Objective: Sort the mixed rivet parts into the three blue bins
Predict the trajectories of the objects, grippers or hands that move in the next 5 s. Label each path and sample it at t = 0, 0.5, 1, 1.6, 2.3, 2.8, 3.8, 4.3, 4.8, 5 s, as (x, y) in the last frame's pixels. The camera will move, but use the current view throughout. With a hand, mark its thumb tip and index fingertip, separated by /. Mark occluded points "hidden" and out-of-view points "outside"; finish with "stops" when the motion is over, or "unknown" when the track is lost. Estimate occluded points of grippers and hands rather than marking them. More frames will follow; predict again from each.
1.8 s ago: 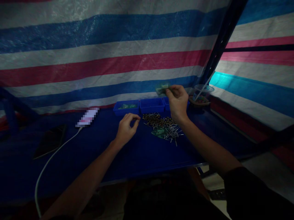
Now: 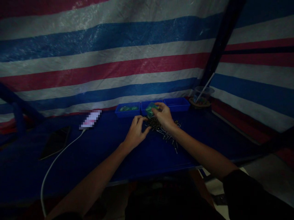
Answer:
small green plastic bag: (151, 110) (128, 108) stops
left hand: (150, 127)/(148, 121) (156, 124)/(154, 118) (158, 119)/(154, 116) (157, 121)/(155, 118) (150, 118)/(153, 119) (140, 115)/(143, 117) (136, 113)/(146, 115) (134, 112)/(145, 113) (143, 129)/(146, 126) (143, 129)/(146, 128)
right hand: (151, 107)/(153, 104) (139, 108)/(139, 99) (168, 115)/(169, 117) (155, 120)/(153, 118) (155, 119)/(156, 119) (155, 120)/(155, 120) (145, 131)/(144, 130) (143, 135)/(141, 134) (160, 105)/(157, 103) (163, 113)/(160, 115)

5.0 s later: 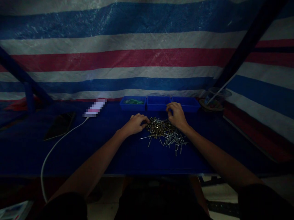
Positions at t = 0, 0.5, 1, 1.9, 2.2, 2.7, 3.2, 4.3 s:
small brass rivet part: hidden hidden hidden hidden (150, 117) (161, 104) hidden hidden
left hand: (147, 125)/(150, 125) (151, 117)/(150, 116) (153, 117)/(153, 119) (149, 116)/(150, 117) (151, 119)/(151, 119) (147, 124)/(146, 125) (147, 126)/(147, 126) (150, 114)/(148, 121)
right hand: (170, 112)/(166, 114) (151, 123)/(152, 122) (160, 112)/(159, 115) (152, 120)/(150, 115) (152, 119)/(151, 118) (164, 107)/(163, 109) (165, 98)/(167, 96) (156, 115)/(155, 117)

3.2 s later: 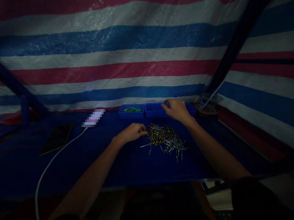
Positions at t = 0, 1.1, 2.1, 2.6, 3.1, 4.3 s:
left hand: (147, 133)/(146, 133) (149, 121)/(147, 128) (146, 132)/(146, 133) (149, 125)/(146, 130) (152, 136)/(151, 134) (152, 126)/(149, 121)
right hand: (162, 105)/(164, 103) (155, 122)/(154, 124) (159, 120)/(160, 121) (150, 128)/(151, 129) (183, 97)/(181, 96) (153, 129)/(151, 129)

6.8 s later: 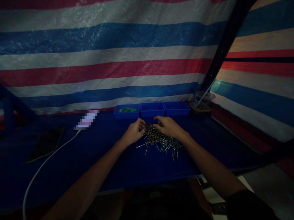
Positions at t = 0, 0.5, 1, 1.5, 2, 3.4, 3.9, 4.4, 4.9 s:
small brass rivet part: hidden hidden hidden hidden hidden hidden (147, 122) (163, 103) hidden
left hand: (146, 129)/(145, 126) (147, 127)/(145, 122) (147, 131)/(147, 130) (146, 128)/(145, 129) (148, 124)/(147, 129) (147, 128)/(147, 126) (148, 123)/(147, 121) (141, 135)/(145, 129) (145, 124)/(143, 120)
right hand: (154, 126)/(153, 121) (149, 129)/(150, 130) (190, 98)/(188, 93) (165, 116)/(165, 120) (150, 128)/(147, 126) (150, 129)/(149, 127) (150, 123)/(149, 123) (167, 103)/(170, 95) (145, 128)/(145, 125)

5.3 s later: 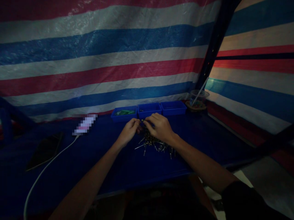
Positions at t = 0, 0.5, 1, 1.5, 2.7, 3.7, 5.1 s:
left hand: (142, 122)/(140, 124) (143, 133)/(144, 132) (143, 125)/(145, 128) (143, 126)/(143, 126) (146, 125)/(145, 121) (145, 131)/(147, 129) (145, 123)/(144, 122)
right hand: (146, 122)/(147, 123) (162, 108)/(166, 107) (145, 128)/(144, 125) (157, 115)/(157, 114) (148, 127)/(147, 126) (147, 127)/(148, 123) (146, 126)/(146, 130)

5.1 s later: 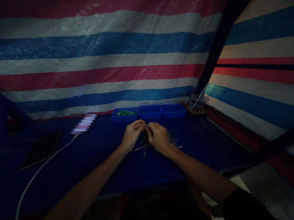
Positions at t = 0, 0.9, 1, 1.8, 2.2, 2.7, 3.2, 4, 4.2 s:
silver rivet pin: hidden hidden hidden hidden (145, 127) (154, 114) hidden hidden hidden
left hand: (146, 125)/(145, 124) (147, 132)/(149, 129) (147, 132)/(149, 130) (143, 134)/(144, 135) (143, 126)/(144, 131) (143, 124)/(144, 128) (146, 133)/(147, 135) (144, 123)/(141, 116) (145, 123)/(143, 116)
right hand: (147, 128)/(147, 132) (163, 111)/(170, 101) (162, 113)/(171, 102) (148, 131)/(149, 126) (146, 129)/(147, 129) (159, 117)/(158, 120) (184, 104)/(188, 102) (145, 128)/(146, 127) (150, 124)/(150, 124)

